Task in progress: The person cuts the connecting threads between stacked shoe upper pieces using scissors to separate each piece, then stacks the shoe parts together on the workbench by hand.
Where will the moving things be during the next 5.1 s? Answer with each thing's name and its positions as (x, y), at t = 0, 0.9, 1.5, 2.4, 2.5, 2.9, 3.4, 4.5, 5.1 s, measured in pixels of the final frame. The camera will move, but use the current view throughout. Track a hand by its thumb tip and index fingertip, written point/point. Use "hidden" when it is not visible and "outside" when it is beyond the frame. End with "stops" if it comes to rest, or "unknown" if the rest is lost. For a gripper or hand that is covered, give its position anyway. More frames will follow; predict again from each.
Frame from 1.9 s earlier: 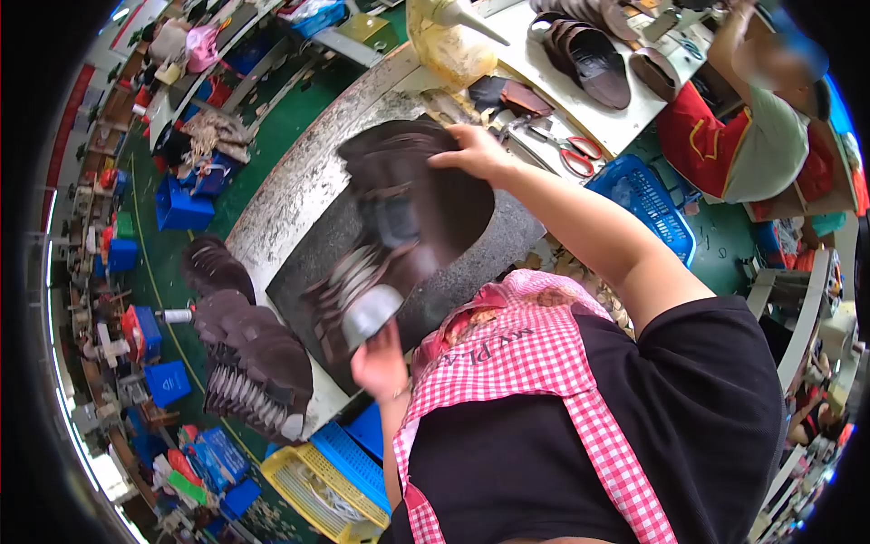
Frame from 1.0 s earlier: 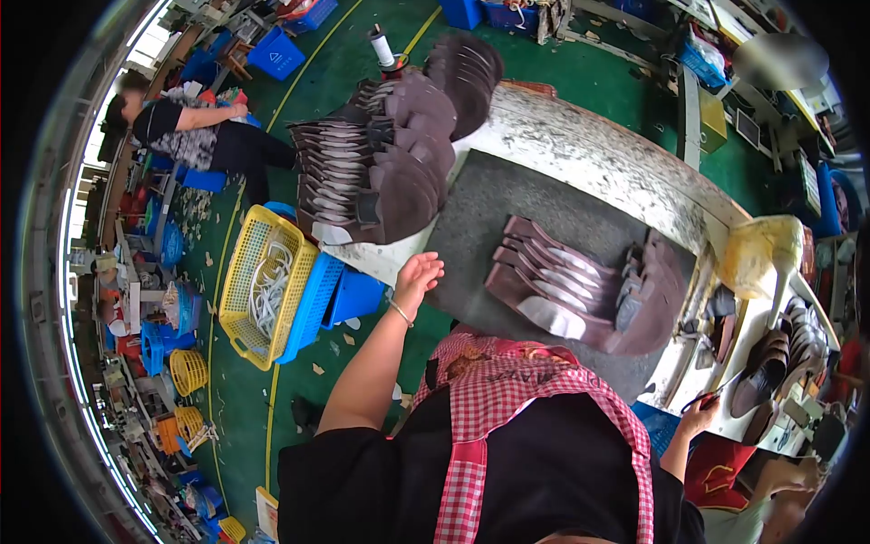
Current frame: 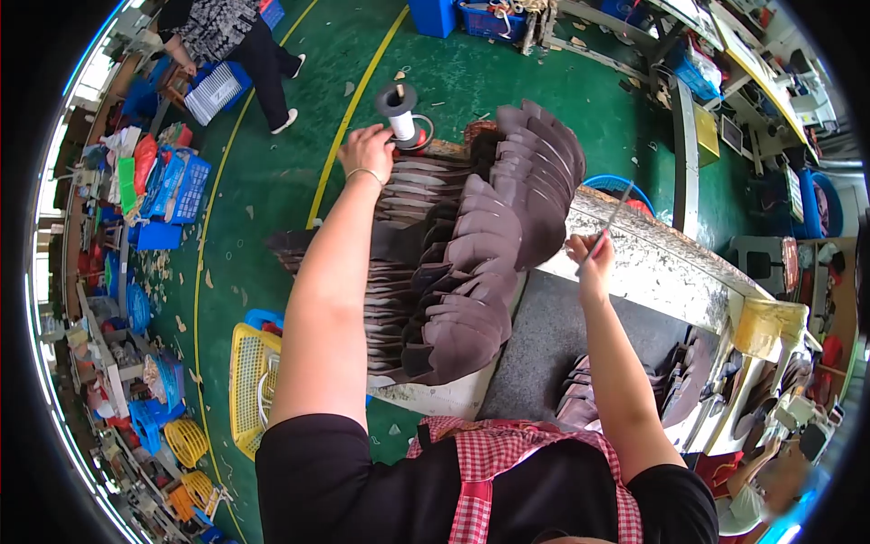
red-handled scissors: (604, 235) (599, 435) (635, 495) outside outside (677, 513) (676, 505) (679, 376) (683, 368)
long white thread: hidden (547, 406) (566, 506) outside outside outside (616, 499) (646, 391) (647, 386)
left hand: (388, 147)/(392, 133) (544, 506)/(554, 497) (409, 485)/(426, 484) outside outside outside (592, 505)/(591, 500) (643, 392)/(638, 391) (640, 386)/(634, 385)
right hand: (575, 237)/(588, 237) (558, 419)/(564, 399) (633, 506)/(638, 501) (600, 528)/(602, 518) (613, 522)/(617, 509) (657, 477)/(665, 467) (643, 491)/(658, 475) (666, 395)/(672, 387) (671, 380)/(671, 380)

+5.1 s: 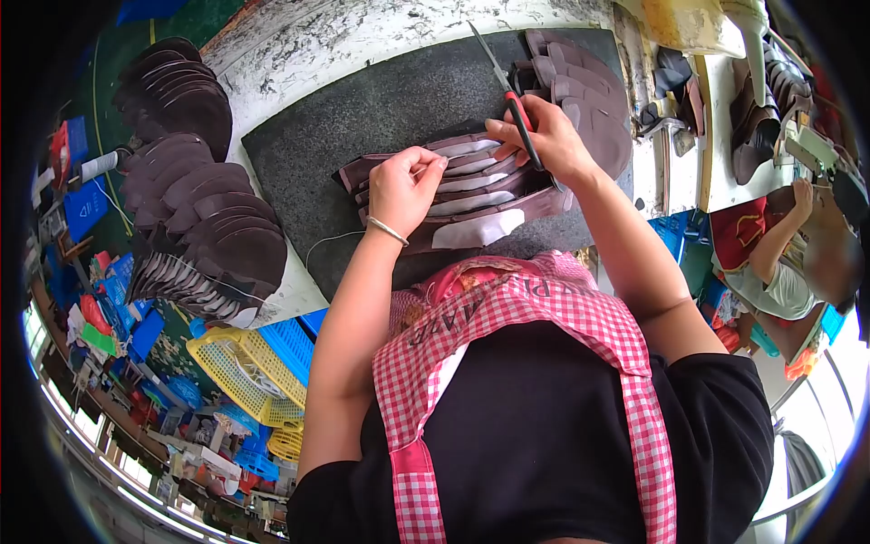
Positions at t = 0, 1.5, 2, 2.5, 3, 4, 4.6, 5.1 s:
red-handled scissors: (510, 95) (489, 109) (443, 136) (439, 115) (491, 127) (459, 135) (494, 145) (438, 170)
long white thread: (455, 155) (387, 158) (372, 152) (424, 156) (412, 175) (443, 173) (399, 176) (379, 182)
left hand: (442, 161)/(436, 165) (377, 163)/(370, 168) (369, 155)/(360, 161) (414, 165)/(415, 163) (402, 181)/(394, 181) (432, 181)/(433, 179) (392, 179)/(378, 184) (373, 187)/(367, 188)
right hand: (489, 126)/(508, 123) (508, 125)/(506, 100) (459, 145)/(460, 111) (440, 157)/(447, 126) (509, 141)/(511, 117) (458, 176)/(475, 156) (518, 152)/(516, 132) (452, 174)/(454, 148)

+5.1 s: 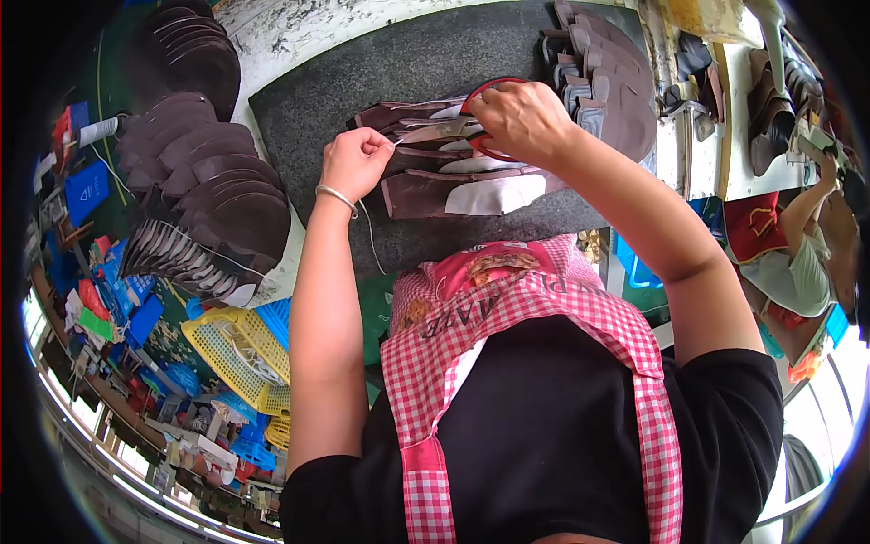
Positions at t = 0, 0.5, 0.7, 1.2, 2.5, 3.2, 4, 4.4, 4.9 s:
small stack of brown shoe uppers: (506, 163) (506, 163) (506, 163) (506, 163) (506, 163) (506, 163) (549, 125) outside outside
red-handled scissors: (462, 129) (522, 101) (530, 120) (482, 146) (544, 142) (493, 148) (652, 69) outside outside
long white thread: (396, 143) (480, 151) (426, 169) (402, 160) (430, 169) (383, 233) (396, 209) (330, 145) (306, 236)
left hand: (388, 148)/(382, 149) (466, 161)/(465, 160) (415, 172)/(408, 175) (402, 164)/(388, 168) (421, 172)/(393, 180) (387, 170)/(382, 169) (394, 147)/(390, 150) (271, 56)/(271, 57) (249, 231)/(252, 228)
right hand: (477, 134)/(480, 107) (524, 134)/(528, 106) (546, 141)/(551, 117) (502, 157)/(506, 125) (557, 160)/(564, 138) (506, 172)/(516, 139) (627, 101)/(662, 65) outside outside

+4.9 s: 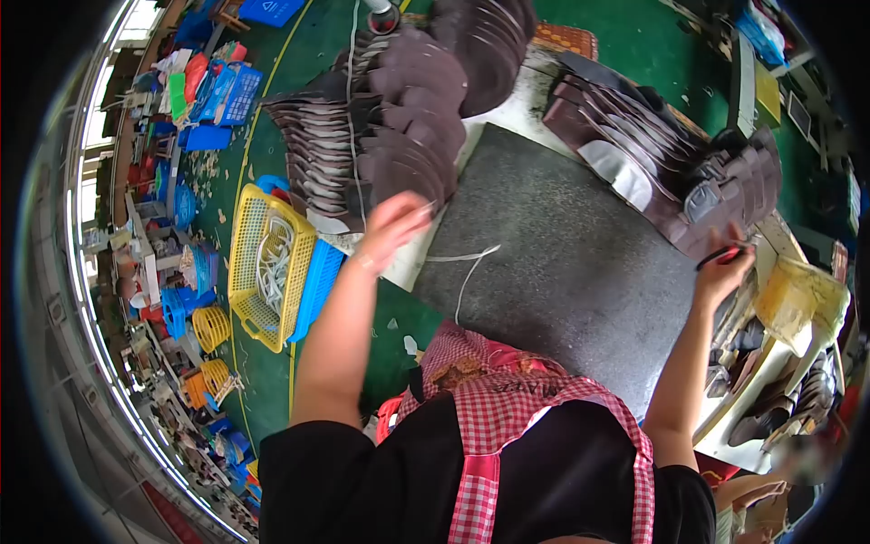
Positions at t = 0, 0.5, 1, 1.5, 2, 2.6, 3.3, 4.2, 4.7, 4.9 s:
red-handled scissors: (727, 253) (466, 51) (468, 56) (423, 157) (622, 318) (696, 365) (745, 322) (645, 213) (636, 209) (640, 208)
large stack of brown shoe uppers: (370, 143) (370, 143) (366, 150) (363, 159) (466, 289) (580, 321) (574, 290) stops
long white thread: (455, 258) (350, 157) (354, 144) (344, 146) (299, 290) (492, 310) (487, 238) (498, 250) (496, 243) (493, 241)
left hand: (423, 213)/(425, 213) (359, 189)/(356, 186) (368, 173)/(364, 171) (353, 169)/(355, 167) (250, 233)/(251, 231) (549, 262)/(547, 260) (538, 208)/(535, 204) (553, 207)/(548, 204) (555, 187)/(543, 183) (554, 185)/(537, 173)
right hand: (723, 236)/(738, 232) (435, 78)/(471, 55) (427, 84)/(476, 72) (384, 184)/(424, 154) (563, 344)/(583, 304) (673, 368)/(689, 344) (727, 317)/(740, 328) (639, 239)/(657, 226) (636, 233)/(650, 221) (638, 226)/(657, 214)

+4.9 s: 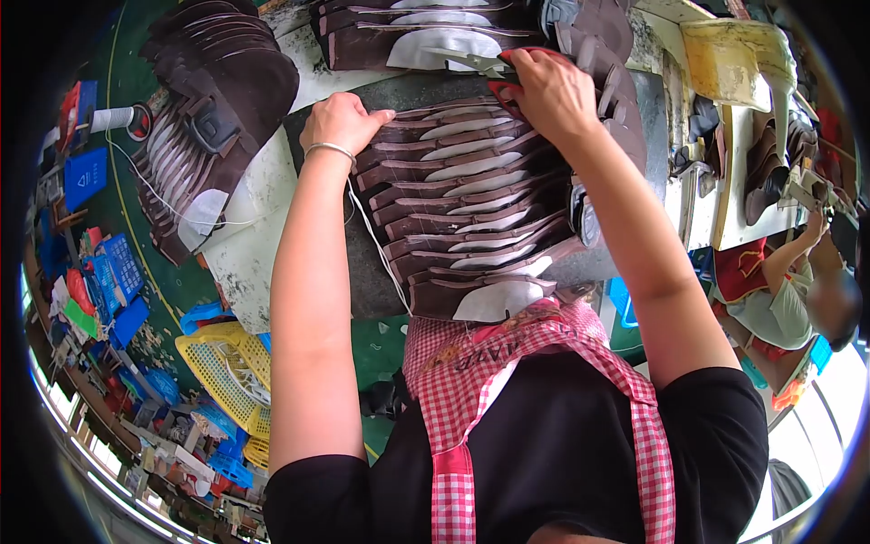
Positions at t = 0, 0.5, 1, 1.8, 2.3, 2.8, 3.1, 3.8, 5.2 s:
red-handled scissors: (492, 68) (448, 109) (481, 59) (503, 82) (442, 116) (503, 86) (498, 98) (452, 132) (725, 332)
long white thread: (370, 224) (364, 217) (401, 225) (368, 218) (364, 204) (394, 217) (381, 221) (375, 220) (425, 431)
left hand: (386, 118)/(361, 122) (367, 127)/(363, 126) (457, 126)/(455, 124) (382, 126)/(367, 133) (368, 135)/(365, 135) (430, 160)/(430, 161) (394, 153)/(385, 155) (380, 152)/(372, 153) (294, 430)/(264, 409)
right hand: (505, 88)/(516, 60) (465, 117)/(470, 93) (467, 107)/(478, 85) (527, 88)/(530, 76) (456, 130)/(471, 103) (522, 117)/(524, 85) (523, 113)/(524, 93) (471, 138)/(480, 116) (694, 339)/(707, 325)

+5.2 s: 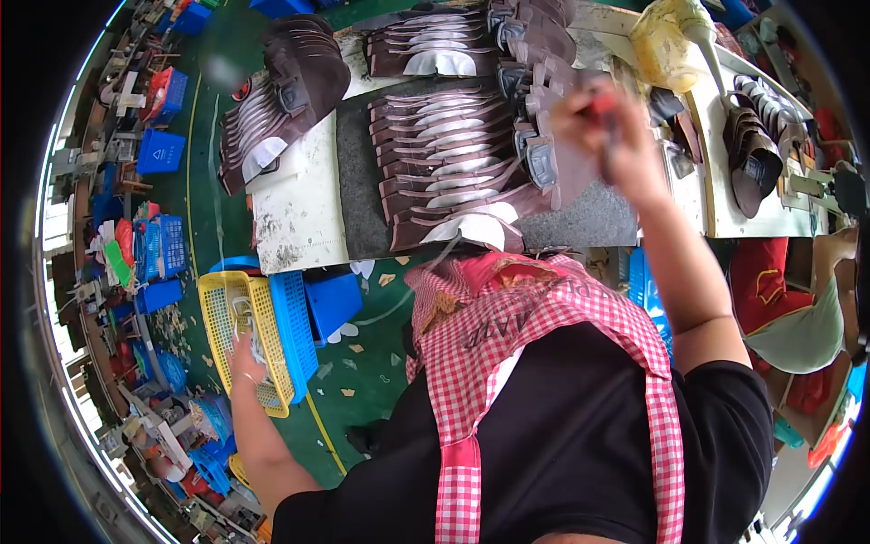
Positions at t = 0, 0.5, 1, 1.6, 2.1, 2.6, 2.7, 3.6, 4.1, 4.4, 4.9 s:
red-handled scissors: (601, 109) (498, 65) (482, 92) (441, 108) (433, 112) (444, 82) (452, 79) (471, 105) (439, 123) (427, 136) (426, 160)
long white thread: (367, 320) (439, 141) (413, 130) (360, 194) (367, 192) (433, 110) (441, 114) (413, 133) (397, 142) (420, 181) (283, 346)
left hand: (265, 359)/(247, 328) (433, 148)/(435, 149) (406, 134)/(401, 138) (396, 133)/(385, 137) (388, 135)/(386, 138) (430, 114)/(432, 115) (433, 121)/(436, 122) (405, 142)/(388, 146) (393, 146)/(393, 149) (418, 184)/(418, 187) (324, 429)/(322, 431)
right hand: (572, 123)/(568, 99) (495, 80)/(505, 66) (494, 103)/(497, 88) (449, 113)/(456, 95) (441, 114)/(453, 102) (433, 106)/(442, 96) (452, 103)/(457, 86) (485, 110)/(487, 95) (448, 130)/(463, 115) (432, 157)/(439, 138) (430, 182)/(437, 166)

